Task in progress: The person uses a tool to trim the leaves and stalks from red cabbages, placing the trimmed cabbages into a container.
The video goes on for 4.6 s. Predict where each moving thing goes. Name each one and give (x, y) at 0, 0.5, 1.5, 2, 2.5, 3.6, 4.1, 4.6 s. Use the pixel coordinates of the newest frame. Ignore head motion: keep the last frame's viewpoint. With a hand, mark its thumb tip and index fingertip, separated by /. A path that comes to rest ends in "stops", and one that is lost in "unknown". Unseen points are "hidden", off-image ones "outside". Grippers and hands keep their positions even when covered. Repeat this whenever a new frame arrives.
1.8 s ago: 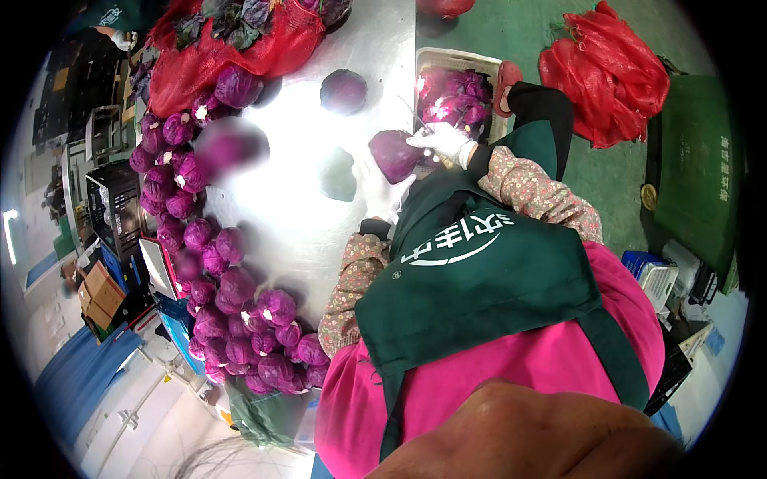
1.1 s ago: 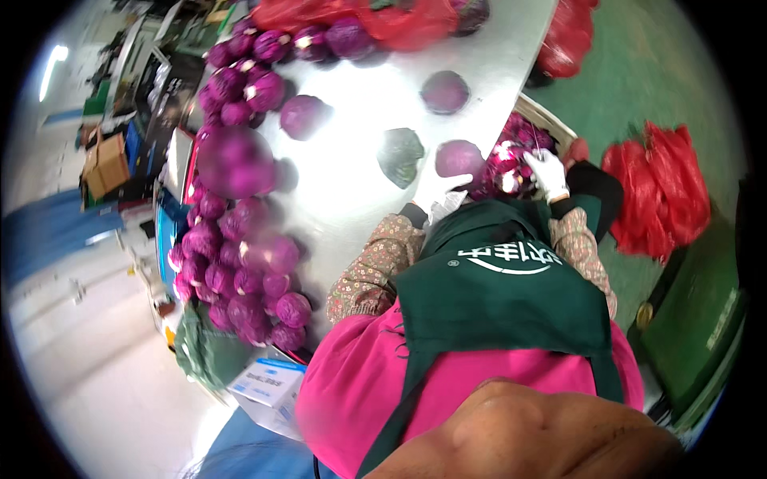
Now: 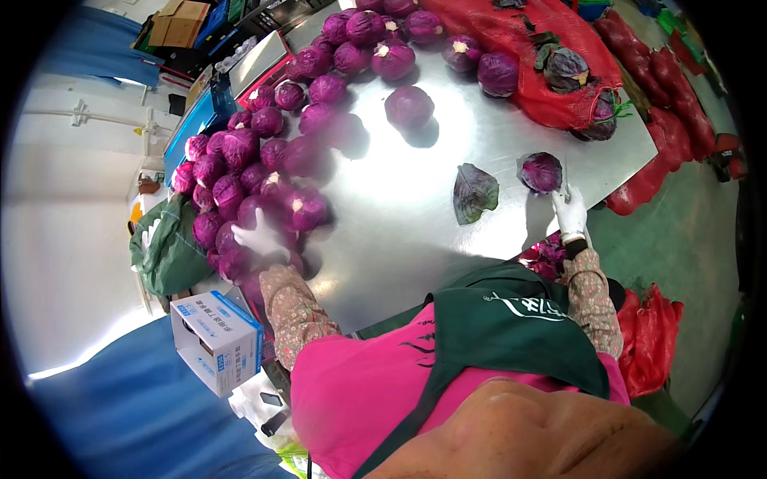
trimming knife: (566, 180) (465, 165) (539, 230) (530, 208) (529, 206) (541, 218) (561, 240) (544, 233)
round red cabbage: (409, 108) (407, 110) (461, 207) (481, 214) (501, 211) (530, 228) (525, 226) (520, 219)
purple cabbage leaf: (541, 172) (491, 176) (568, 231) hidden hidden hidden hidden hidden
green cabbage leaf: (475, 193) (461, 202) hidden hidden hidden hidden hidden hidden
left hand: (261, 207)/(236, 221) (421, 121)/(374, 106) (460, 221)/(458, 194) (485, 234)/(483, 199) (501, 223)/(493, 196) (528, 254)/(533, 201) (524, 254)/(522, 205) (524, 250)/(519, 203)
right hand: (554, 192)/(568, 186) (457, 193)/(495, 163) (538, 236)/(542, 229) (512, 212)/(514, 207) (518, 215)/(523, 219) (543, 241)/(555, 228) (566, 236)/(568, 231) (537, 239)/(552, 224)

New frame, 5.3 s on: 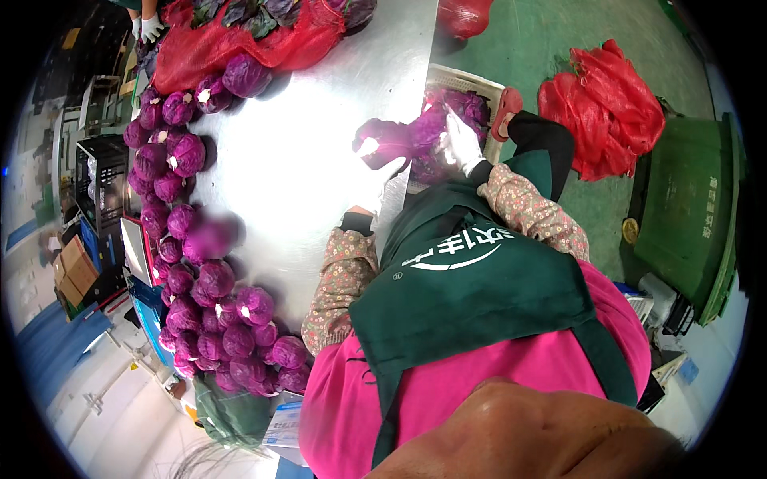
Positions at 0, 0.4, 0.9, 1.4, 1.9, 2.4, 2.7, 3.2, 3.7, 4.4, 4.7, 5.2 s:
trimming knife: (448, 115) (399, 135) (379, 138) (415, 130) (388, 136) (401, 131) (449, 110) (367, 158) (419, 110) (401, 116) (395, 132) (414, 125)
round red cabbage: (380, 145) (379, 164) (383, 160) (380, 163) (370, 168) (367, 171) (360, 188) (371, 203) (344, 241) (333, 370) (322, 378) hidden
left hand: (400, 163)/(370, 145) (384, 192)/(368, 169) (401, 179)/(369, 157) (401, 179)/(365, 159) (377, 173)/(356, 159) (361, 175)/(353, 161) (351, 189)/(356, 174) (343, 198)/(360, 181) (335, 238)/(329, 228) (333, 361)/(316, 381) (307, 380)/(316, 395) (229, 189)/(206, 184)
right hand: (444, 120)/(441, 109) (398, 158)/(402, 150) (393, 168)/(404, 149) (425, 135)/(425, 133) (399, 161)/(408, 153) (410, 146)/(414, 148) (450, 127)/(459, 123) (390, 174)/(395, 163) (429, 130)/(434, 117) (413, 129)/(419, 122) (408, 142)/(410, 134) (428, 141)/(428, 136)

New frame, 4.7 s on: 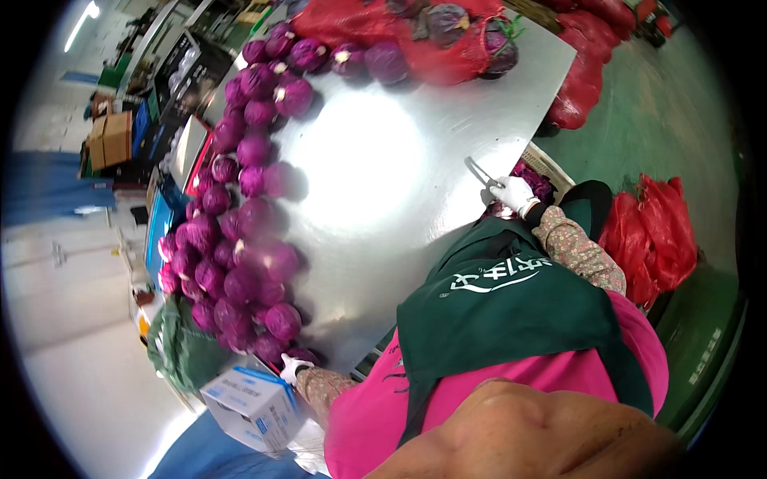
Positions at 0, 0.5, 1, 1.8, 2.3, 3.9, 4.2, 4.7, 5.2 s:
trimming knife: (484, 175) (501, 177) (523, 199) (523, 209) (525, 206) (484, 195) (478, 194) (481, 191) (498, 173)
round red cabbage: (301, 359) hidden hidden hidden hidden (284, 344) stops
red cabbage with dark outer leaves: (446, 23) (446, 23) (444, 21) (444, 29) (445, 36) (459, 176) (458, 174) (460, 177) (469, 174)
left hand: (286, 353)/(285, 371) (332, 143)/(313, 127) (437, 29)/(422, 17) (452, 37)/(419, 10) (439, 31)/(437, 29) (473, 184)/(436, 142) (472, 183)/(435, 144) (474, 185)/(438, 147) (469, 190)/(435, 150)
right hand: (491, 188)/(494, 182) (507, 195)/(508, 192) (521, 209)/(524, 207) (520, 215)/(525, 213) (523, 214)/(527, 213) (482, 203)/(486, 204) (477, 203)/(483, 202) (482, 201)/(482, 200) (496, 193)/(492, 158)

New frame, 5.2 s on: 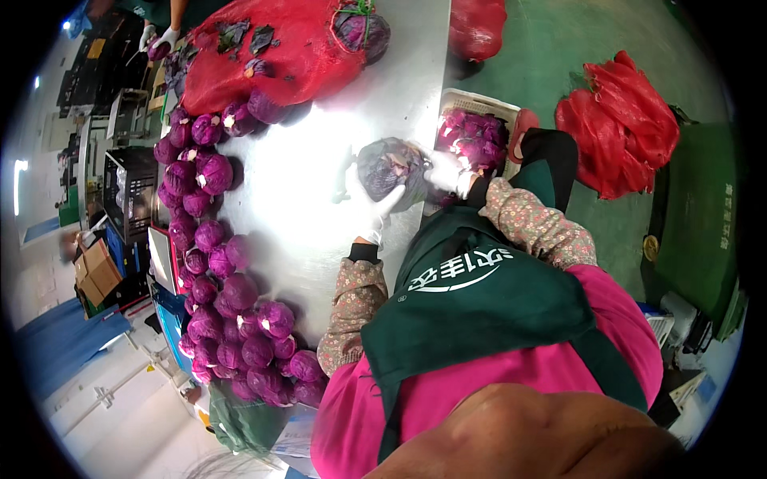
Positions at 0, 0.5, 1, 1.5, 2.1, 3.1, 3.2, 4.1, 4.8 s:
trimming knife: (421, 152) (486, 121) (433, 148) (413, 146) (423, 123) (469, 115) (457, 129) (424, 148) (460, 151)
red cabbage with dark outer leaves: (391, 170) (395, 173) (406, 161) (404, 160) (410, 162) (404, 166) (407, 162) (400, 163) (399, 165)
left hand: (398, 186)/(349, 164) (381, 179)/(350, 174) (414, 183)/(368, 145) (421, 185)/(376, 149) (425, 180)/(378, 140) (421, 189)/(377, 145) (422, 185)/(376, 144) (417, 183)/(366, 152) (412, 175)/(363, 152)
right hand: (428, 173)/(408, 141) (482, 148)/(484, 137) (434, 149)/(428, 153) (413, 165)/(409, 145) (434, 143)/(442, 123) (462, 119)/(464, 114) (455, 131)/(467, 122) (416, 164)/(431, 153) (463, 155)/(464, 148)

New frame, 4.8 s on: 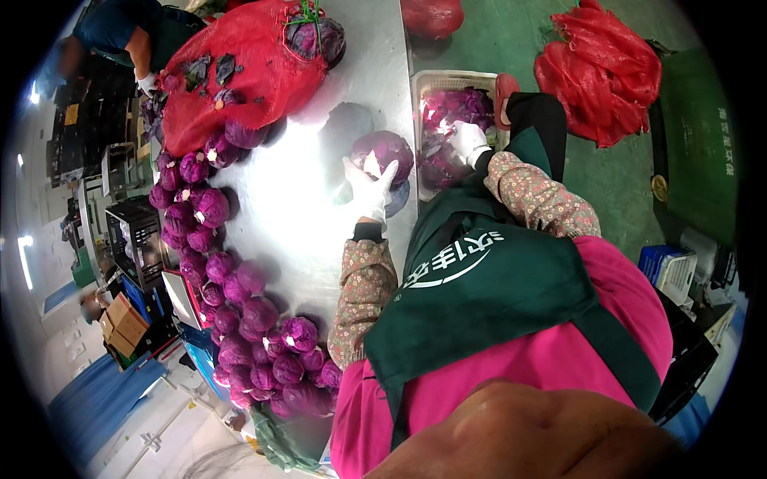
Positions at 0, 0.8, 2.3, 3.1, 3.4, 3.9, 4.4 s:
trimming knife: (441, 132) (403, 127) (397, 121) (417, 120) (412, 116) (396, 135) (429, 96)
red cabbage with dark outer leaves: (382, 159) (389, 153) (390, 153) (391, 157) (391, 158) (383, 155) (391, 146)
left hand: (397, 167)/(344, 155) (401, 174)/(348, 145) (405, 176)/(356, 141) (405, 179)/(357, 141) (405, 184)/(355, 145) (403, 182)/(351, 146) (408, 175)/(356, 141)
right hand: (445, 134)/(445, 128) (413, 134)/(413, 126) (395, 123)/(389, 115) (419, 127)/(421, 122) (424, 132)/(427, 123) (394, 163)/(391, 132) (427, 108)/(424, 108)

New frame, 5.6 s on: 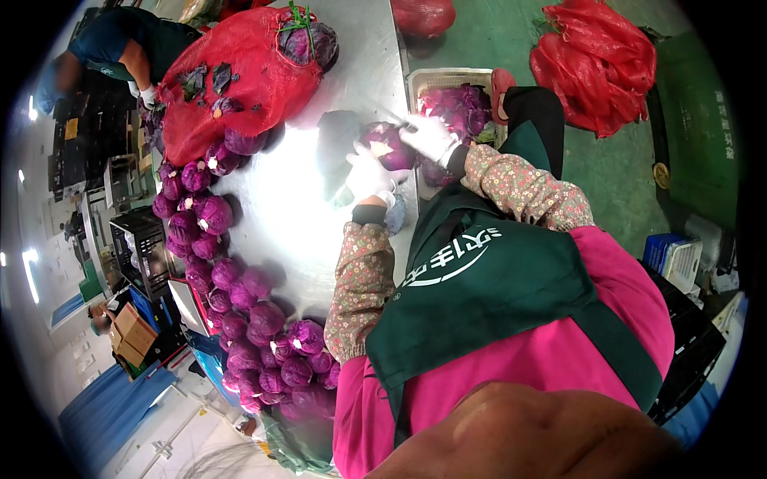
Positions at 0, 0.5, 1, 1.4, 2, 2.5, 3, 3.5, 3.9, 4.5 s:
trimming knife: (397, 117) (402, 118) (394, 123) (393, 130) (409, 118) (394, 118) (401, 108) (393, 126) (399, 115) (385, 150)
red cabbage with dark outer leaves: (388, 147) (383, 149) (384, 156) (383, 160) (399, 155) (392, 149) (391, 151) (397, 160) (397, 163) (405, 182)
left hand: (408, 175)/(351, 146) (406, 172)/(349, 151) (406, 184)/(352, 158) (402, 175)/(352, 155) (399, 185)/(365, 138) (411, 170)/(359, 143) (409, 173)/(360, 142) (414, 190)/(369, 146) (421, 175)/(363, 152) (428, 204)/(367, 173)
right hand: (403, 131)/(404, 122) (397, 145)/(406, 137) (407, 142)/(411, 119) (402, 154)/(394, 132) (415, 129)/(417, 118) (414, 131)/(414, 119) (414, 115)/(409, 118) (403, 147)/(410, 132) (422, 133)/(429, 130) (395, 172)/(410, 154)

